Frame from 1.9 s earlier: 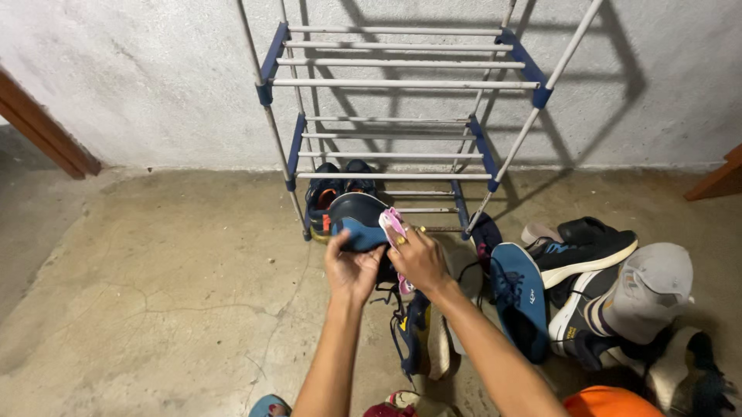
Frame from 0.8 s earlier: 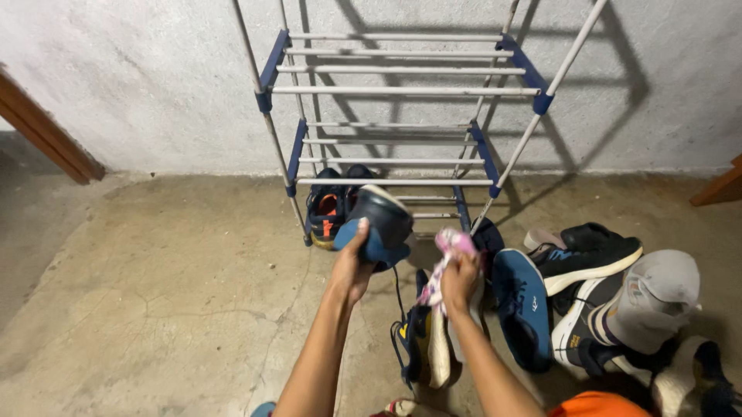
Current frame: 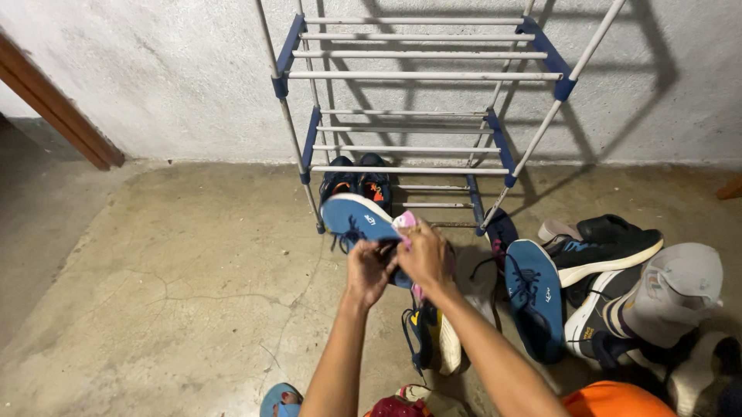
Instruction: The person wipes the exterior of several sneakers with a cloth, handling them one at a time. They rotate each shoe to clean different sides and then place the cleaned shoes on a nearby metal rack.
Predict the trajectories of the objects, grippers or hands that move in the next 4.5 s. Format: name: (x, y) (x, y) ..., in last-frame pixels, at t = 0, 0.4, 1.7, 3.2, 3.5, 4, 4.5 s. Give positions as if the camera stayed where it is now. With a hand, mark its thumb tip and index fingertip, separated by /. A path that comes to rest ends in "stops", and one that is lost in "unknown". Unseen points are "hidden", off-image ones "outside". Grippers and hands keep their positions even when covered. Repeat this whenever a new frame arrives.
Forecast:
blue sneaker: (364, 232) (361, 229) (335, 214) (441, 199) (433, 185) (419, 184) (425, 178)
pink and white cloth: (406, 224) (400, 196) (407, 264) (455, 262) (451, 245) (442, 251) (456, 253)
left hand: (378, 239)/(392, 233) (366, 229)/(377, 223) (317, 211)/(350, 196) (437, 196)/(420, 173) (438, 199)/(425, 170) (440, 201)/(427, 169) (440, 217)/(427, 182)
right hand: (405, 243)/(398, 229) (396, 189)/(393, 182) (413, 265)/(407, 249) (453, 233)/(459, 234) (447, 217)/(452, 218) (436, 221)/(441, 222) (458, 236)/(460, 231)

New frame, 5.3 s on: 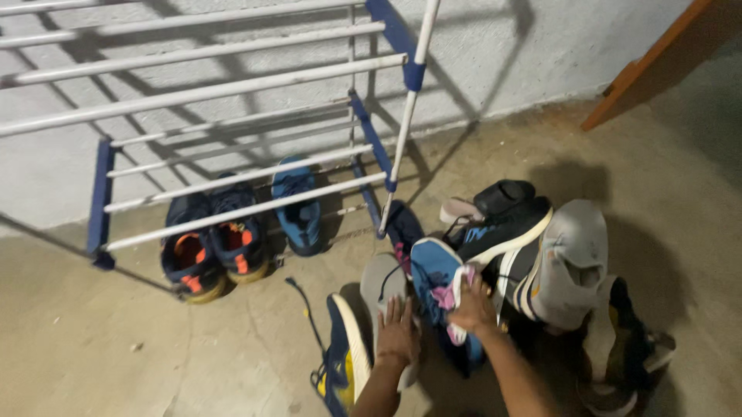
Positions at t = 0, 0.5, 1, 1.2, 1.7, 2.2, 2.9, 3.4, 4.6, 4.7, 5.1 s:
blue sneaker: (441, 295) (441, 295) (441, 300) (413, 289) (285, 264) (257, 292) (257, 345) (254, 335) (256, 334) (241, 335) (238, 326)
pink and white cloth: (452, 299) (461, 293) (448, 288) (426, 262) (323, 249) (299, 294) (307, 282) (269, 333) (345, 239) (297, 247) (268, 261)
left hand: (421, 336)/(407, 301) (422, 338)/(414, 305) (403, 319)/(386, 291) (377, 296)/(350, 277) (273, 273)/(304, 289) (224, 306)/(256, 283) (267, 299)/(284, 287) (305, 314)/(312, 318) (257, 334)/(265, 302) (275, 327)/(281, 302) (300, 315)/(304, 304)
right hand: (454, 322)/(467, 278) (458, 317)/(456, 297) (455, 309)/(452, 286) (429, 283)/(427, 261) (318, 272)/(332, 233) (279, 315)/(286, 280) (310, 295)/(301, 253) (307, 309)/(274, 297) (364, 251)/(337, 214) (322, 260)/(290, 251) (287, 276)/(253, 253)

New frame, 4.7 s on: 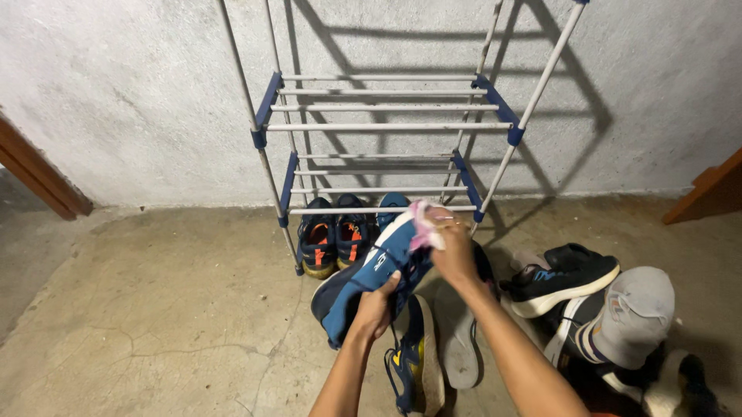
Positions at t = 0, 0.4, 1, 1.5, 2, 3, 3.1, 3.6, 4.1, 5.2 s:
blue sneaker: (376, 272) (366, 275) (371, 286) (369, 282) (367, 269) (387, 242) (383, 241) (368, 237) (383, 234) (371, 228)
pink and white cloth: (424, 226) (411, 223) (398, 250) (397, 241) (454, 238) (425, 215) (418, 222) (395, 253) (417, 191) (394, 243)
left hand: (398, 274)/(400, 264) (407, 281)/(407, 279) (405, 291)/(408, 272) (403, 286)/(404, 281) (380, 273)/(384, 260) (354, 239)/(384, 221) (350, 239)/(381, 218) (330, 240)/(356, 216) (344, 233)/(381, 211) (335, 232)/(360, 214)
right hand: (437, 240)/(420, 226) (418, 237)/(406, 215) (402, 261)/(389, 252) (410, 262)/(397, 240) (462, 248)/(455, 215) (419, 239)/(424, 207) (414, 246)/(418, 216) (392, 286)/(392, 257) (417, 210)/(424, 182) (402, 276)/(388, 256)

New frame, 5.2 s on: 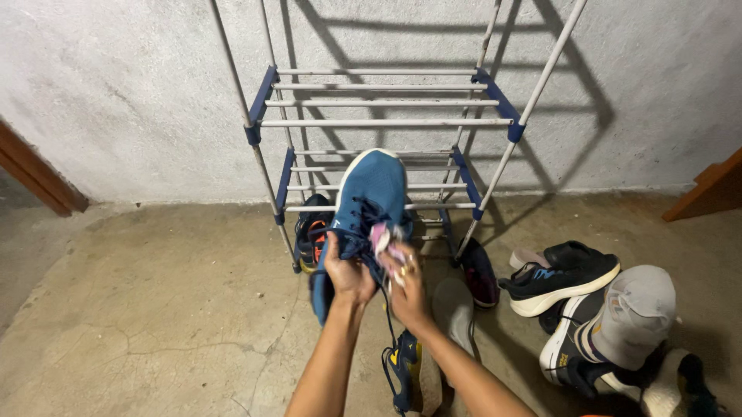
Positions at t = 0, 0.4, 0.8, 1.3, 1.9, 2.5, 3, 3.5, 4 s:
blue sneaker: (363, 229) (370, 241) (366, 261) (361, 266) (360, 274) (355, 289) (357, 284) (366, 267) (368, 264)
pink and white cloth: (386, 244) (407, 232) (453, 200) (407, 221) (376, 256) (390, 229) (414, 217) (434, 203) (418, 203)
left hand: (326, 233)/(352, 215) (363, 237)/(384, 229) (390, 262)/(397, 261) (399, 272)/(394, 271) (404, 287)/(402, 270) (390, 290)/(390, 283) (391, 286)/(392, 282) (377, 275)/(382, 261) (378, 281)/(389, 273)
right hand: (394, 277)/(380, 257) (423, 241)/(415, 225) (445, 214)/(443, 196) (440, 236)/(419, 225) (391, 274)/(375, 264) (405, 251)/(382, 243) (432, 239)/(406, 223) (443, 226)/(436, 200) (429, 234)/(414, 211)

